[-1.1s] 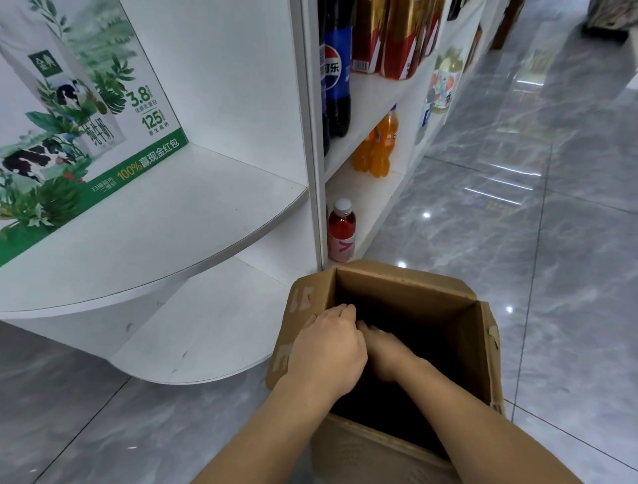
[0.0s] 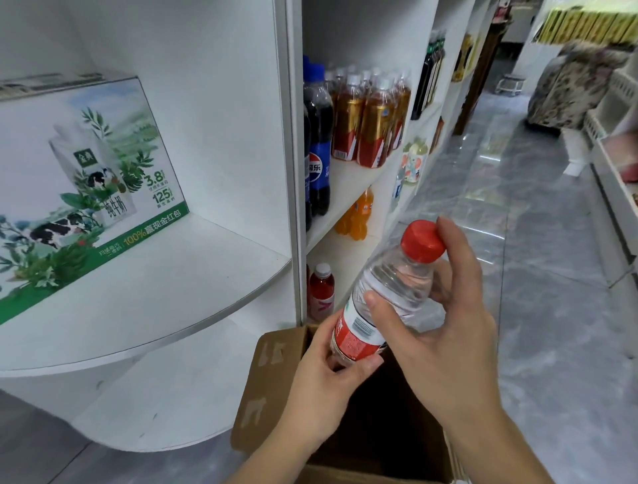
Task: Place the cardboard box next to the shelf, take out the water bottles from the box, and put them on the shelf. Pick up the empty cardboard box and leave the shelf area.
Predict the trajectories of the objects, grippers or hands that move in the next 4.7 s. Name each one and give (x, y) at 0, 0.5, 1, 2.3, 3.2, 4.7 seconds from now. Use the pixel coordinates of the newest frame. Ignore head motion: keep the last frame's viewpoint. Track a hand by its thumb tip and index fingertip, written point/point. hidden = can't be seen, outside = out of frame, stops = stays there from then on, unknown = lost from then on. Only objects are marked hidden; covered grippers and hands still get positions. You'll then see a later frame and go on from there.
clear water bottle with red cap and red-white label: (384, 297) outside hidden outside outside hidden
left hand: (381, 362)/(358, 313) (396, 152)/(349, 80) unknown

